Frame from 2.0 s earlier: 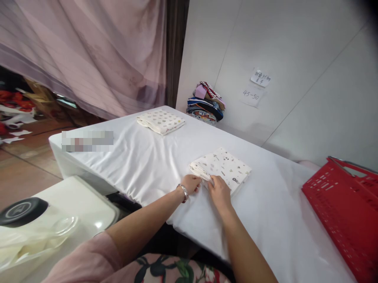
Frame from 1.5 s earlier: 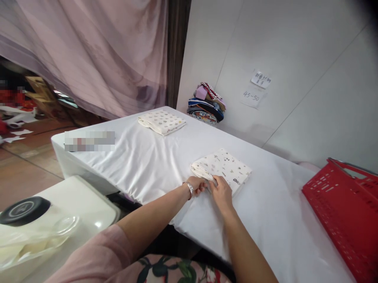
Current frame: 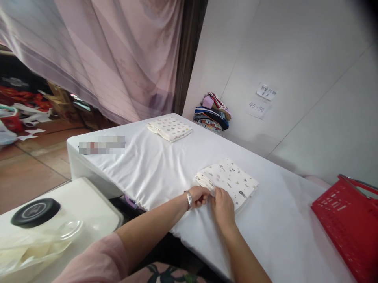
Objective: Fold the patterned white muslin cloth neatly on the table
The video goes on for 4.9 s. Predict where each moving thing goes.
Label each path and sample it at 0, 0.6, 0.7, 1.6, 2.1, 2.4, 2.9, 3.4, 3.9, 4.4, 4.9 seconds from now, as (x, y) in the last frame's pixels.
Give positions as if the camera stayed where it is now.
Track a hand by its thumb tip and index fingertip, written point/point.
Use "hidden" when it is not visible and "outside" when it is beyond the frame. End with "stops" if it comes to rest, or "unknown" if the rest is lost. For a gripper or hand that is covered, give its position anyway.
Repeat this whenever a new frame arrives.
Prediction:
left hand: (211, 192)/(207, 195) (196, 176)/(200, 174) (195, 177)/(200, 174) (196, 177)/(203, 175) (196, 175)/(202, 176) (195, 176)/(201, 176) (203, 178)/(205, 180) stops

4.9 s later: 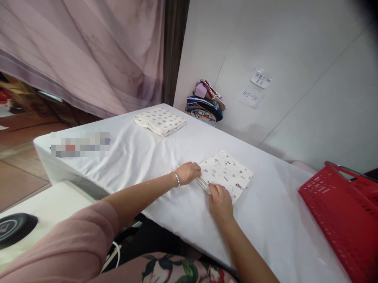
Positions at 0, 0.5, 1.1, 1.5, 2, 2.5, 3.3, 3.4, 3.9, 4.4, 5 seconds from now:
left hand: (199, 175)/(200, 177) (199, 175)/(200, 177) (201, 176)/(199, 178) (199, 177)/(199, 178) (192, 173)/(197, 173) (192, 172)/(195, 172) (189, 174)/(195, 170) (189, 176)/(195, 170) (189, 173)/(194, 170) (193, 179)/(203, 173) (206, 189)/(214, 186)

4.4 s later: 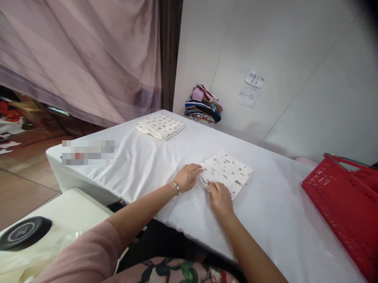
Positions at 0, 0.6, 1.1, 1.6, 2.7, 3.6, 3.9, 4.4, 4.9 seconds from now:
left hand: (194, 178)/(204, 172) (207, 187)/(214, 184) (207, 187)/(212, 186) (221, 200)/(228, 195) (232, 201)/(232, 200) (230, 202)/(232, 200) (229, 202)/(232, 200) (229, 203)/(233, 200) (233, 205)/(233, 200)
right hand: (214, 191)/(209, 185) (211, 190)/(209, 185) (236, 218)/(229, 202) (241, 212)/(238, 209) (234, 205)/(234, 210) (237, 209)/(237, 213) (234, 206)/(235, 210) (235, 207)/(235, 211) (242, 198)/(241, 202)

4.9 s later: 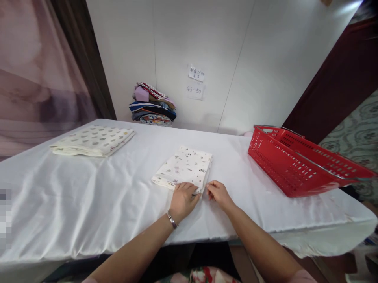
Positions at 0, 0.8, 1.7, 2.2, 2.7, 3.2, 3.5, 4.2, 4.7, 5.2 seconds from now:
patterned white muslin cloth: (185, 168) (185, 168) (183, 169) (183, 170) (185, 171) (184, 170) (185, 171) (187, 171) (192, 180) (193, 180)
left hand: (199, 194)/(199, 190) (199, 196)/(202, 194) (199, 196)/(200, 197) (199, 197)/(199, 198) (199, 198)/(199, 199) (200, 202)/(201, 199) (182, 190)/(188, 185) (156, 184)/(161, 173) (166, 209)/(172, 198) (191, 205)/(190, 186)
right hand: (206, 185)/(207, 188) (204, 176)/(208, 181) (205, 163)/(208, 166) (202, 160)/(205, 150) (198, 165)/(203, 158) (188, 179)/(188, 172) (188, 180)/(188, 173) (196, 196)/(184, 187) (217, 200)/(201, 196) (215, 206)/(201, 200)

